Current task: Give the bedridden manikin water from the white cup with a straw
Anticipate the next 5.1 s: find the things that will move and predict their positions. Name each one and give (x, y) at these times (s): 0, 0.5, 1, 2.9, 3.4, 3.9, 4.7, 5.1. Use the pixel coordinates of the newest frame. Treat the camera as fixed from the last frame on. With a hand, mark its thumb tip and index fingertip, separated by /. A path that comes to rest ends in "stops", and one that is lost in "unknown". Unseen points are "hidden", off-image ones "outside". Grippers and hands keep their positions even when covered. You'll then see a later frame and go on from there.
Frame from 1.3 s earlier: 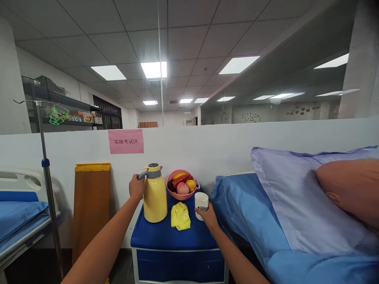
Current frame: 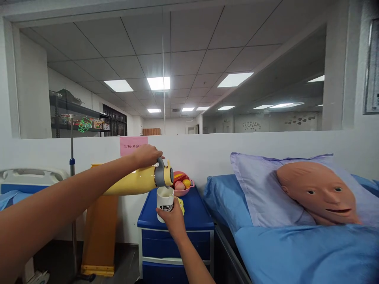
yellow thermos jug: (135, 181) (139, 179) (139, 177) (155, 193) (154, 194) stops
white cup with straw: (165, 204) (166, 210) (164, 212) hidden hidden (204, 233) (229, 241) (325, 249)
yellow cloth: (181, 207) (181, 207) (181, 207) (181, 207) (181, 207) (180, 206) (200, 228) (250, 233)
left hand: (164, 158)/(156, 159) (166, 163)/(162, 162) (169, 165)/(165, 164) (149, 167)/(148, 174) (147, 174)/(145, 175) (183, 215)/(180, 200) (198, 218)/(198, 221) (243, 222)/(249, 226)
right hand: (158, 208)/(166, 197) (159, 214)/(166, 202) (157, 216)/(165, 203) unknown

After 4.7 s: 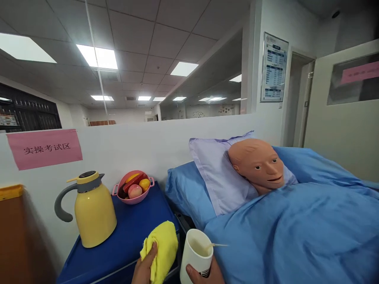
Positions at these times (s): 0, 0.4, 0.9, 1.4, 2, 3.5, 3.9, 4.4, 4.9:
white cup with straw: (197, 257) (291, 233) (303, 217) (308, 220) (312, 220) stops
yellow cloth: (162, 248) (216, 232) (250, 214) (261, 210) (259, 215) stops
left hand: (158, 240)/(159, 238) (210, 225)/(213, 223) (247, 208)/(243, 206) (257, 206)/(258, 200) (250, 212)/(252, 204) (252, 213)/(253, 205) stops
right hand: (191, 259)/(197, 240) (279, 228)/(273, 212) (298, 211)/(286, 202) (301, 214)/(287, 204) (308, 211)/(290, 205) (310, 209)/(288, 202) stops

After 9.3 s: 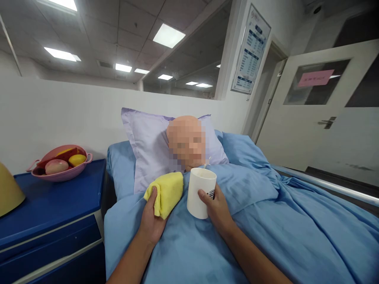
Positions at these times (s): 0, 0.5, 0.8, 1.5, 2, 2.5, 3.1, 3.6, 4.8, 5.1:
white cup with straw: (201, 193) (212, 189) (213, 189) (214, 189) (213, 188) (212, 189) (209, 191) (198, 198) stops
yellow cloth: (166, 192) (210, 141) (204, 148) (202, 160) (196, 162) (201, 156) (176, 180) (171, 192) stops
left hand: (158, 186)/(166, 182) (203, 159)/(214, 147) (202, 163)/(210, 156) (196, 172)/(209, 164) (196, 179)/(205, 173) (204, 167)/(215, 160) (171, 176)/(171, 170) (165, 185)/(175, 182) stops
right hand: (197, 188)/(198, 178) (210, 182)/(213, 174) (211, 180)/(213, 174) (213, 179)/(214, 172) (213, 179)/(213, 173) (212, 179)/(213, 174) (206, 185)/(206, 176) (193, 192)/(193, 180) (195, 186)/(192, 180) (193, 187)/(192, 180)

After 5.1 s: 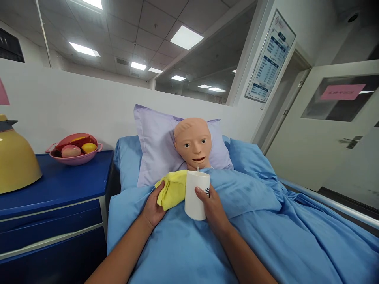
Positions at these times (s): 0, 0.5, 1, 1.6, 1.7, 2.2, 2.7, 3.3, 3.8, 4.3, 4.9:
white cup with straw: (197, 195) (198, 195) (200, 193) (201, 192) (201, 191) (208, 191) (211, 189) stops
yellow cloth: (172, 189) (174, 189) (174, 190) (174, 189) (173, 188) (170, 185) (208, 152) (193, 167) (203, 154) (200, 156) (201, 162)
left hand: (166, 182)/(175, 179) (166, 182)/(175, 180) (166, 183)/(175, 180) (166, 183)/(175, 180) (167, 183)/(176, 180) (164, 179)/(163, 177) (209, 165)/(220, 157) (194, 180)/(201, 175) (209, 171)/(217, 165) (193, 170)/(208, 164) (201, 179)/(206, 174)
right hand: (195, 185)/(194, 179) (196, 185)/(195, 181) (200, 184)/(198, 177) (203, 181)/(199, 177) (203, 181)/(198, 178) (210, 181)/(209, 176) (218, 178)/(213, 174) stops

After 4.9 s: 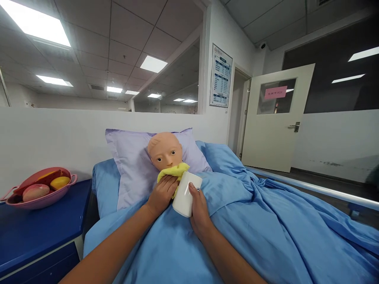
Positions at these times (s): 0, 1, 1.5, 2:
white cup with straw: (187, 194) (183, 198) (174, 200) hidden
yellow cloth: (174, 172) (170, 181) (84, 197) outside
left hand: (176, 188)/(180, 183) (169, 185)/(172, 181) (78, 185)/(84, 187) outside
right hand: (189, 183)/(186, 182) (184, 186)/(184, 185) (169, 199)/(180, 192) unknown

